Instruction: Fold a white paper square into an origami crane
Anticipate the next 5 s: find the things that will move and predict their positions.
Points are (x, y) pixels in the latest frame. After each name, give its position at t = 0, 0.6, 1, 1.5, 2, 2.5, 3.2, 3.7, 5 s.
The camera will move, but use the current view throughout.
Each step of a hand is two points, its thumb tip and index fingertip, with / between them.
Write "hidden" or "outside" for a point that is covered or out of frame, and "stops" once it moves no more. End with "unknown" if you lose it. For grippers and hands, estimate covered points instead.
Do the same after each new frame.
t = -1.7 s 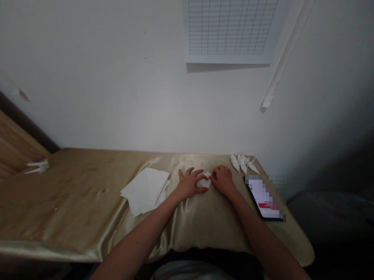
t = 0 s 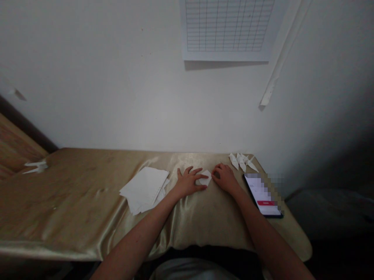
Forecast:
left hand: (206, 189)/(208, 178) (207, 189)/(208, 178) (206, 187)/(208, 178) (204, 185)/(208, 178) (205, 185)/(208, 178) (205, 186)/(208, 178) (204, 186)/(208, 178) (206, 186)/(208, 179) (201, 179)/(200, 179)
right hand: (213, 175)/(213, 175) (211, 181)/(212, 175) (208, 185)/(212, 175) (208, 186)/(212, 175) (208, 187)/(211, 175) (210, 179)/(213, 175) (213, 172)/(213, 172) (212, 174)/(211, 173) (207, 181)/(208, 182)

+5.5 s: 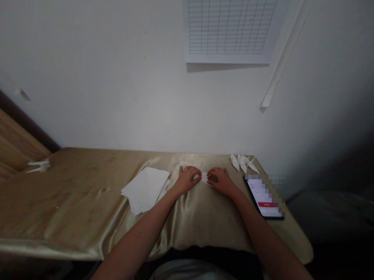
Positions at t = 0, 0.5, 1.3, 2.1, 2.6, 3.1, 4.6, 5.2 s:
left hand: (200, 178)/(201, 176) (201, 180)/(202, 180) (202, 180)/(202, 180) (203, 180)/(202, 179) (203, 181)/(202, 177) (199, 180)/(203, 176) (201, 179)/(202, 178) (207, 188)/(204, 179)

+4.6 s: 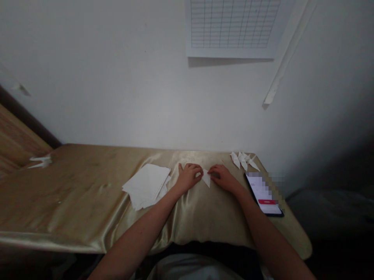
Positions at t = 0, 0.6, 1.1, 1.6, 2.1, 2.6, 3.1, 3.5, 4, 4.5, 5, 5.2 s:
left hand: (201, 176)/(203, 175) (208, 185)/(204, 176) (209, 188)/(203, 174) (202, 177)/(202, 175) (200, 176)/(203, 175) (205, 183)/(202, 176) (207, 188)/(204, 175) (206, 187)/(203, 177) (201, 176)/(202, 174) (200, 176)/(202, 173) (207, 186)/(202, 174) (208, 187)/(203, 174)
right hand: (213, 177)/(208, 175) (213, 177)/(208, 175) (213, 177)/(208, 175) (213, 178)/(208, 175) (212, 175)/(208, 175) (211, 177)/(208, 175) (211, 184)/(208, 174) (210, 189)/(209, 174) (212, 174)/(208, 174) (211, 174)/(209, 172) (211, 182)/(208, 173) (211, 184)/(208, 173)

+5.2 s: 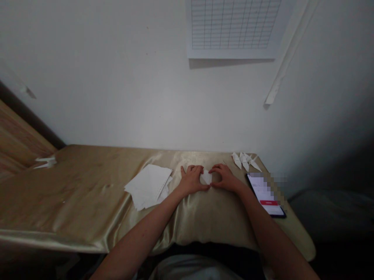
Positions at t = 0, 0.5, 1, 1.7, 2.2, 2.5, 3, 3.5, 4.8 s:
left hand: (209, 188)/(204, 175) (207, 183)/(203, 175) (205, 179)/(206, 172) stops
right hand: (212, 185)/(209, 173) (212, 190)/(209, 172) (211, 175)/(211, 173) (210, 174)/(209, 172) (212, 176)/(210, 178) stops

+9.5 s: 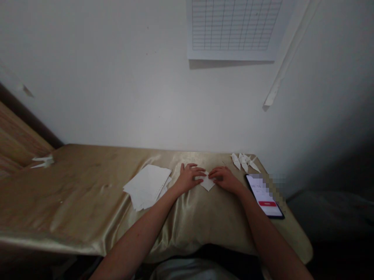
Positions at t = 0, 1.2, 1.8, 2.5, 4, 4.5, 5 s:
left hand: (203, 182)/(206, 178) (204, 184)/(205, 184) (203, 175)/(204, 176) (204, 183)/(205, 171) (202, 177)/(205, 167) stops
right hand: (215, 181)/(208, 180) (211, 183)/(210, 183) (210, 180)/(209, 176) (211, 175)/(209, 175) (211, 176)/(209, 168) stops

